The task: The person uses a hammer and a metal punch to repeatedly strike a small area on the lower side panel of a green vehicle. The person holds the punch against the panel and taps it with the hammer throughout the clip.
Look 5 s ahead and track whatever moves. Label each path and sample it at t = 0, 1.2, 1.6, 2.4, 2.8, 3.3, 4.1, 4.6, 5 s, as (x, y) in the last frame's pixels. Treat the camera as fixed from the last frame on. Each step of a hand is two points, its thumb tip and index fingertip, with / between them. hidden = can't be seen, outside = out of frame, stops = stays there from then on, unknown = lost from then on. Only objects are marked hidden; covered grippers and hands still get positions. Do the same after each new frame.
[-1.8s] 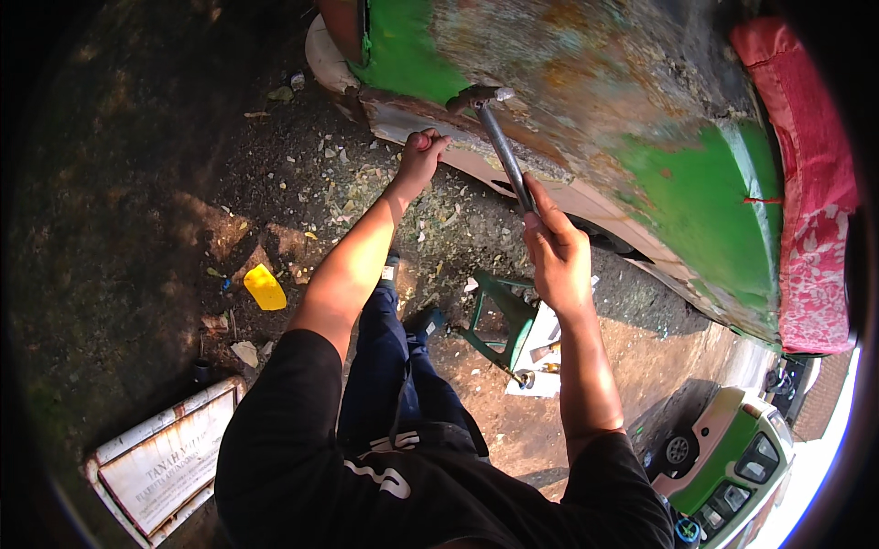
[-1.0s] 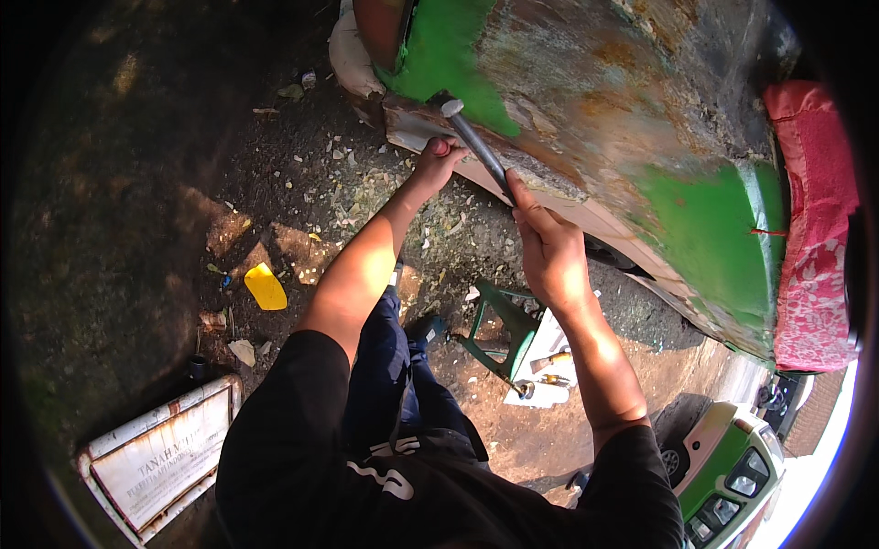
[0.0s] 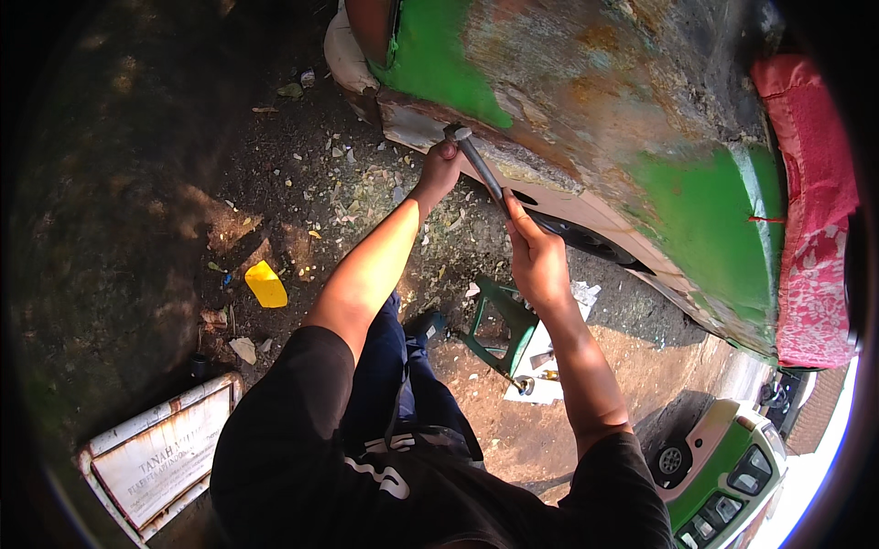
metal hammer: (479, 166) (525, 191) (529, 198) (535, 197) (503, 196) (534, 175) (521, 196) (520, 149) (528, 179)
red-handled metal punch: (449, 150) (438, 219) (439, 173) (432, 169) (444, 149) (450, 138) (435, 140) (428, 141) (425, 138)
left hand: (466, 146)/(459, 153) (452, 201)/(442, 208) (460, 166)/(447, 172) (451, 174)/(438, 171) (464, 158)/(449, 156) (468, 147)/(456, 149) (457, 148)/(444, 150) stops
right hand: (509, 222)/(506, 185) (542, 253)/(547, 219) (541, 264)/(546, 230) (544, 265)/(551, 230) (519, 262)/(528, 221) (527, 249)/(539, 209) (525, 266)/(535, 233) (522, 227)/(533, 190) (530, 251)/(539, 218)

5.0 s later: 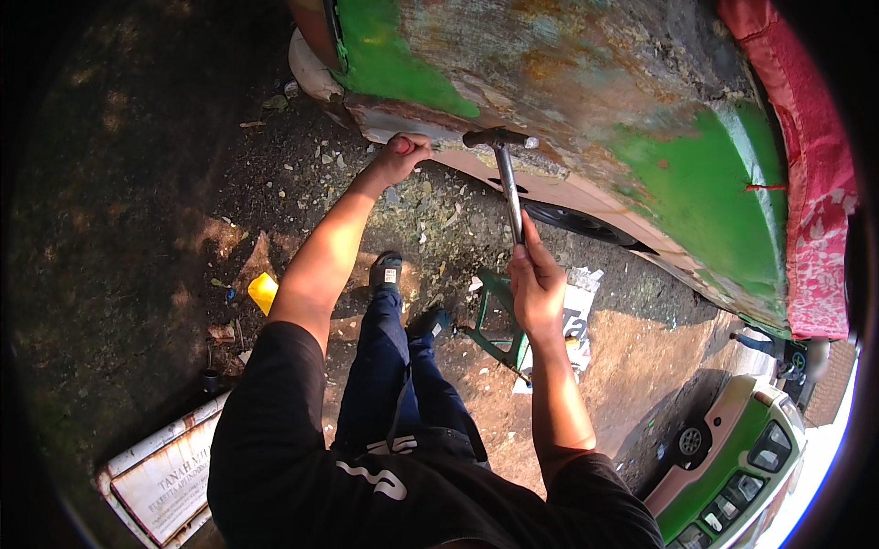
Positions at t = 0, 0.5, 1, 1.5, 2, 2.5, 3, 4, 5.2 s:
metal hammer: (507, 178) (498, 180) (475, 172) (450, 177) (490, 194) (518, 221) (563, 311) (597, 297) (609, 236)
red-handled metal punch: (404, 145) (408, 147) (425, 149) (426, 145) (423, 207) (410, 206) (378, 247) (429, 174) (487, 121)
left hand: (432, 153)/(419, 159) (434, 156)/(422, 159) (444, 156)/(434, 158) (446, 151)/(440, 157) (442, 197)/(430, 203) (431, 192)/(418, 198) (409, 239)/(400, 241) (465, 183)/(450, 189) (524, 151)/(508, 138)
right hand: (515, 252)/(522, 218) (508, 257)/(515, 221) (491, 242)/(501, 202) (481, 237)/(484, 201) (501, 263)/(508, 230) (524, 285)/(532, 256) (568, 362)/(568, 357) (566, 336)/(558, 355) (602, 286)/(606, 298)

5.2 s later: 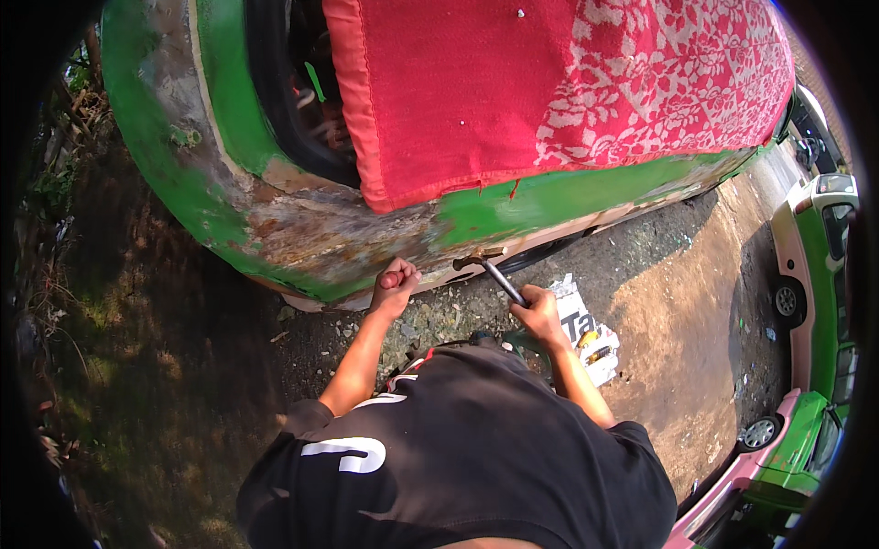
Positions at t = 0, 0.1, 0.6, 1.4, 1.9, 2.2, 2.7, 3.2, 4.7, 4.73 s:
metal hammer: (499, 277) (500, 282) (518, 289) (517, 289) (516, 289) (513, 293) (515, 292) (479, 323) (534, 314) (529, 310)
red-handled metal punch: (393, 279) (390, 285) (378, 298) (362, 327) (366, 313) (367, 313) (366, 305) (368, 285) (281, 299) (284, 302)
left hand: (420, 277)/(408, 278) (415, 284)/(407, 282) (406, 294)/(409, 286) (394, 304)/(354, 305) (393, 287)/(352, 291) (393, 285)/(353, 291) (390, 268)/(352, 280) (381, 240)/(349, 267) (314, 262)/(303, 280) (317, 265)/(305, 282)
right hand: (515, 306)/(527, 308) (515, 310)/(526, 313) (517, 326)/(531, 334) (518, 333)/(510, 336) (515, 335)/(508, 337) (514, 338)/(507, 340) (518, 340)/(512, 334) (497, 364)/(494, 345) (525, 373)/(513, 355) (520, 372)/(511, 353)

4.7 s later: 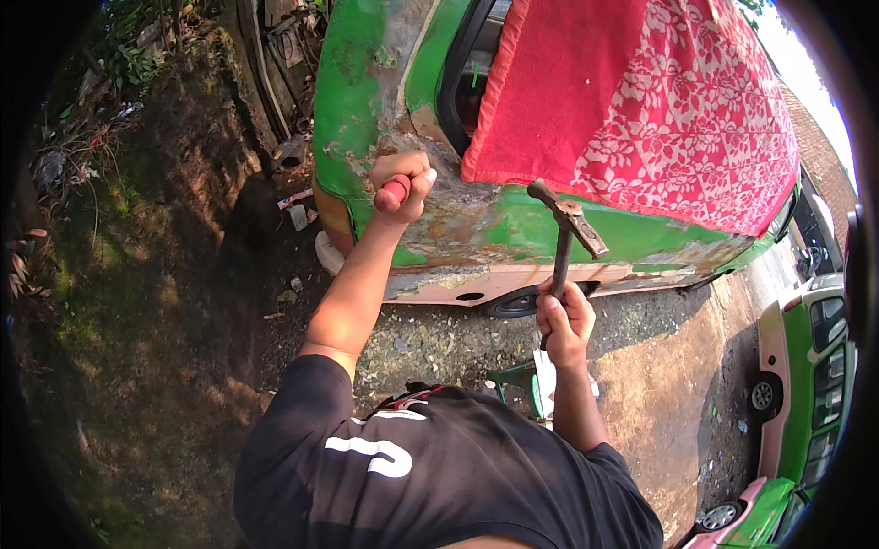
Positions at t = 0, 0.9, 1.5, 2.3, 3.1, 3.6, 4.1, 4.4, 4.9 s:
metal hammer: (563, 248) (530, 277) (544, 303) (534, 285) (542, 282) (550, 279) (541, 295) (543, 287) (539, 281)
red-handled metal punch: (394, 191) (450, 204) (457, 189) (459, 213) (467, 188) (462, 187) (455, 221) (459, 214) (468, 213)
left hand: (437, 170)/(416, 183) (468, 184)/(450, 186) (493, 193)/(459, 179) (475, 191)/(457, 195) (493, 187)/(462, 178) (485, 177)/(457, 179) (477, 214)/(455, 206) (476, 195)/(456, 195) (478, 206)/(466, 196)
right hand: (550, 296)/(543, 286) (531, 311)/(532, 292) (532, 304)/(541, 280) (535, 320)/(542, 297) (536, 309)/(540, 287) (535, 309)/(542, 287) (534, 333)/(546, 305) (536, 325)/(546, 303) (537, 314)/(545, 286)

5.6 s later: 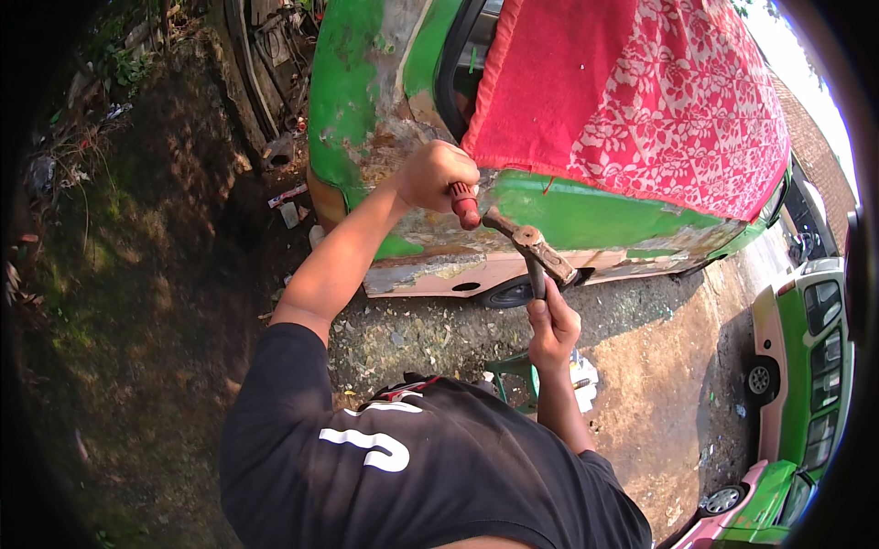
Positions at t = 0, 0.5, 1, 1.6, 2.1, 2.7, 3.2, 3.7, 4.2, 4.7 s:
metal hammer: (534, 266) (510, 262) (541, 275) (505, 283) (555, 284) (538, 276) (552, 298) (535, 279) (549, 249) (555, 252)
red-handled metal punch: (463, 200) (460, 188) (446, 201) (462, 188) (465, 181) (461, 207) (467, 196) (473, 189) (490, 168) (497, 175)
left hand: (466, 203)/(460, 188) (470, 196)/(456, 181) (465, 191)/(446, 181) (479, 193)/(458, 174) (483, 188)/(462, 170) (477, 198)/(461, 188) (479, 200)/(463, 181) (488, 187)/(463, 176) (490, 178)/(476, 169) (499, 180)/(484, 174)
right hand: (536, 301)/(543, 272) (520, 304)/(528, 280) (532, 309)/(524, 308) (527, 312)/(531, 296) (530, 306)/(535, 290) (537, 308)/(535, 296) (531, 314)/(537, 299) (526, 308)/(534, 291) (548, 291)/(548, 275) (548, 291)/(545, 276)

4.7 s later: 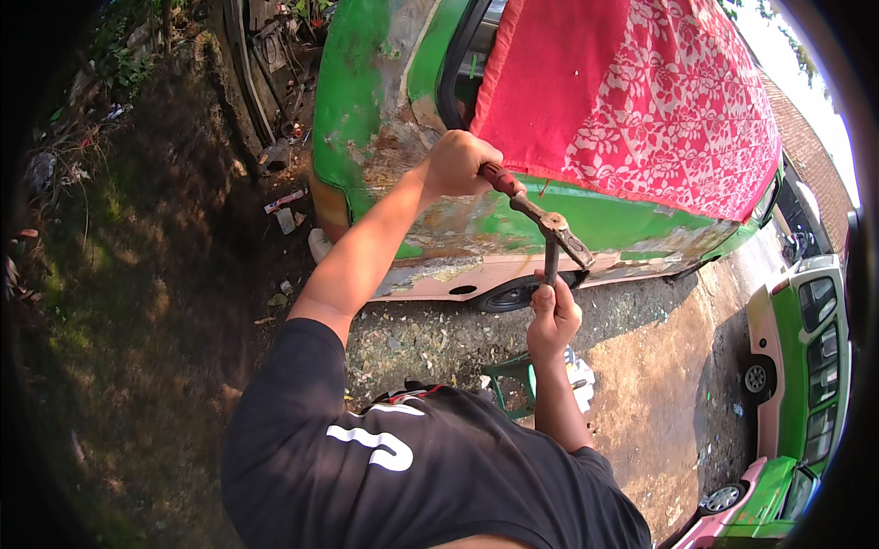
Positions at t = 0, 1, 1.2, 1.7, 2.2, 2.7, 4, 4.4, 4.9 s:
metal hammer: (552, 248) (578, 259) (574, 260) (565, 265) (589, 266) (574, 262) (589, 259) (582, 257) (542, 268)
red-handled metal punch: (496, 176) (496, 199) (492, 196) (495, 191) (498, 192) (495, 193) (496, 200) (493, 198) (493, 189)
left hand: (498, 181)/(483, 175) (490, 197)/(487, 188) stops
right hand: (547, 286)/(543, 273) (564, 293)/(553, 280) unknown

